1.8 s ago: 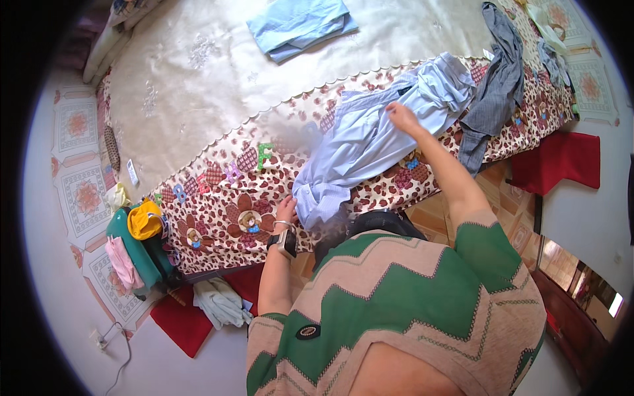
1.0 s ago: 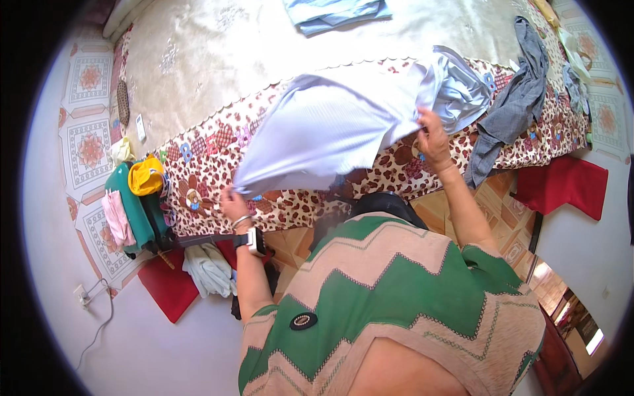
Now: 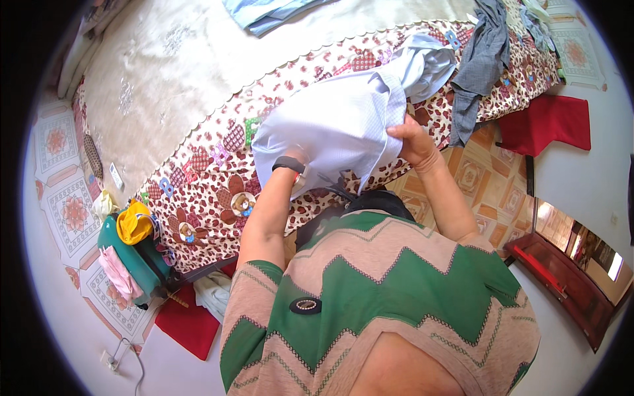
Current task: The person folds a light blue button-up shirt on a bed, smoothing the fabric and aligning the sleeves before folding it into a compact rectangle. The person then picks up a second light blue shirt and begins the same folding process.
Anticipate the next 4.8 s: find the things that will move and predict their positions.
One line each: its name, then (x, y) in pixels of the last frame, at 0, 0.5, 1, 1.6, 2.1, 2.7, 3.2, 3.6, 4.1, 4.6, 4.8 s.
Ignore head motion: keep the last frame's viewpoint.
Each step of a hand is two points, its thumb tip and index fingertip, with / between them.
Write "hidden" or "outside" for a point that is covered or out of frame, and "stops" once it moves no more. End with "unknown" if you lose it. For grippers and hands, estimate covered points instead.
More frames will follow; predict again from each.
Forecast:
light blue button-up shirt: (347, 121) (354, 146) (371, 133) (312, 129) (322, 128) (347, 108) (380, 120) (367, 121) (349, 134) (343, 140) (351, 135)
left hand: (319, 135)/(317, 132) (333, 133)/(328, 132) (345, 126)/(340, 128) (193, 180)/(198, 175) (299, 159)/(300, 154) (384, 114)/(390, 108) (364, 135)/(367, 135) (346, 150)/(350, 150) (338, 151)/(343, 152) stops
right hand: (391, 132)/(371, 108) (409, 226)/(374, 199) (447, 170)/(422, 137) (361, 170)/(351, 162) (376, 115)/(386, 116) (424, 151)/(411, 140) (445, 183)/(429, 178) (427, 192)/(410, 190) (414, 224)/(401, 225) (416, 255)/(408, 248) (420, 261)/(409, 253)

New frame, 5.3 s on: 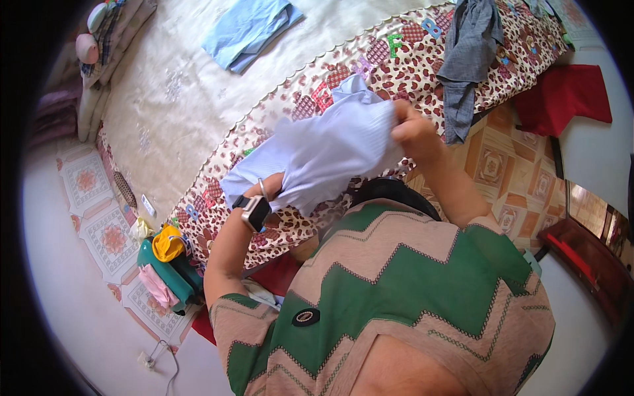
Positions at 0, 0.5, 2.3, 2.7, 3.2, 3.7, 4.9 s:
light blue button-up shirt: (317, 153) (343, 105) (238, 191) (168, 355) (137, 286) (183, 167) (235, 148)
left hand: (300, 173)/(307, 177) outside (178, 218)/(177, 213) (130, 357)/(125, 349) (98, 308)/(94, 301) (112, 187)/(109, 183) (225, 221)/(229, 220)
right hand: (396, 135)/(370, 127) (438, 110)/(422, 101) (392, 55)/(391, 58) (597, 181)/(574, 168) unknown

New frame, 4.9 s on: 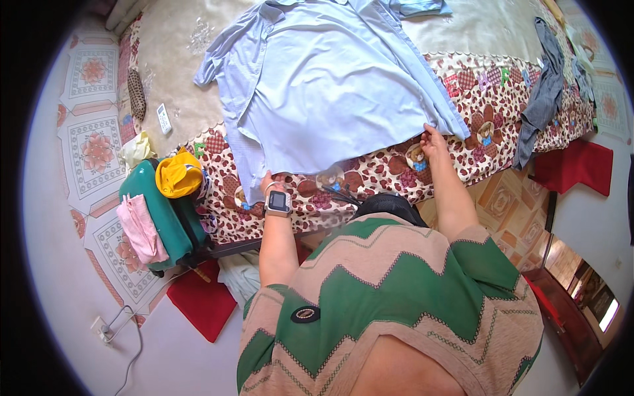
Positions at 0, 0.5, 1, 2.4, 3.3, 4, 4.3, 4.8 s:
light blue button-up shirt: (327, 89) (328, 107) (327, 117) (363, 91) (329, 105) (321, 113) (318, 114) (316, 108)
left hand: (267, 169)/(270, 170) (253, 210)/(255, 212) (305, 201)/(306, 199) (366, 15)/(354, 15) (298, 57)/(298, 53) (336, 194)/(332, 197) (331, 197)/(329, 199) (337, 205)/(334, 206)
right hand: (426, 125)/(429, 128) (430, 158)/(432, 160) (408, 168)/(412, 166) (460, 151)/(462, 148) (361, 189)/(357, 184) (424, 165)/(424, 164) (427, 166)/(428, 167) (425, 173)/(429, 173)

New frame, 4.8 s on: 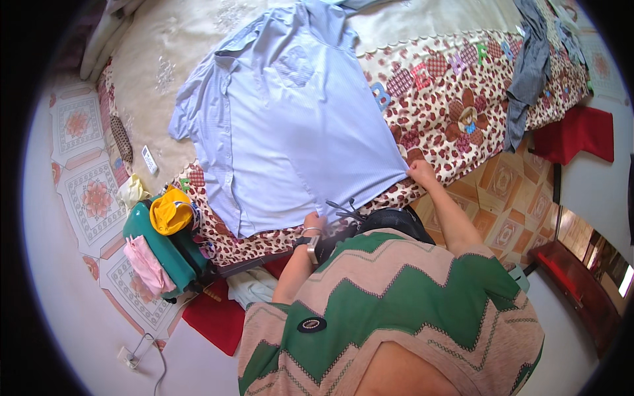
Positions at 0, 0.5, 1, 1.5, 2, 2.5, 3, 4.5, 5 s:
light blue button-up shirt: (287, 124) (275, 119) (269, 115) (270, 111) (273, 119) (282, 105) (277, 112) (286, 101) (283, 122)
left hand: (325, 216)/(323, 218) (237, 104)/(235, 105) (207, 52)/(208, 51) (204, 67)/(208, 60) (197, 69)/(195, 68) (258, 29)/(261, 27) (249, 42)/(251, 40) (262, 85)/(252, 75) (305, 182)/(296, 174)
right hand: (408, 172)/(412, 171) (351, 45)/(353, 45) (251, 38)/(248, 33) (250, 11)/(246, 9) (264, 15)/(261, 11) (355, 8)/(356, 12) (312, 50)/(313, 47) (350, 39)/(353, 38) (391, 77)/(391, 76)

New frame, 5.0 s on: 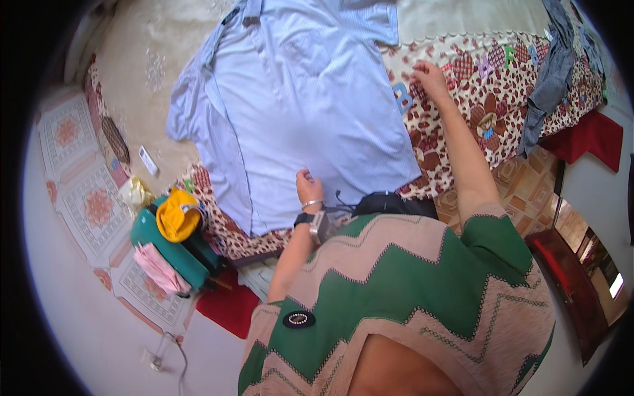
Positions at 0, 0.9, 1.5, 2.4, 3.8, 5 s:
light blue button-up shirt: (292, 114) (303, 116) (297, 116) (277, 132) (304, 107) (292, 99)
left hand: (318, 178)/(307, 169) (336, 199)/(333, 199) (271, 227)/(263, 227) (242, 242)/(238, 239) (279, 221)/(277, 222) (188, 83)/(183, 77)
right hand: (414, 73)/(413, 71) (419, 168)/(423, 167) (385, 108)/(386, 110) (226, 61)/(226, 58) (349, 184)/(356, 186) (218, 39)/(209, 18)

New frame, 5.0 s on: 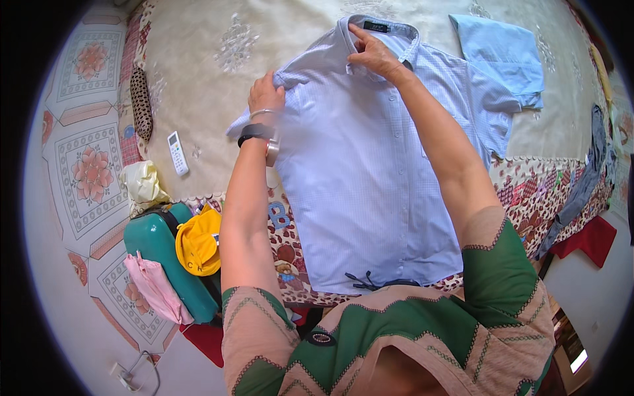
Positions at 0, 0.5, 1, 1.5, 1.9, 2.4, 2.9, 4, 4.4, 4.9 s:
light blue button-up shirt: (376, 158) (375, 156) (384, 161) (382, 160) (375, 155) (379, 154) (378, 163) (378, 189) (381, 177) (389, 169)
left hand: (278, 85)/(273, 75) (293, 64)/(294, 60) (335, 40)/(336, 41) (290, 63)/(286, 55) (280, 78)/(278, 69) (267, 207)/(257, 199) (302, 259)/(297, 254) (308, 269)/(304, 268) (305, 266)/(302, 265) (324, 223)/(318, 215)
right hand: (350, 58)/(347, 26) (354, 57)/(343, 41) (367, 66)/(357, 54) (413, 38)/(410, 28) (370, 33)/(372, 13) (448, 60)/(448, 49) (479, 116)/(480, 109) (459, 248)/(462, 247) (464, 247)/(465, 247) (494, 141)/(493, 141)

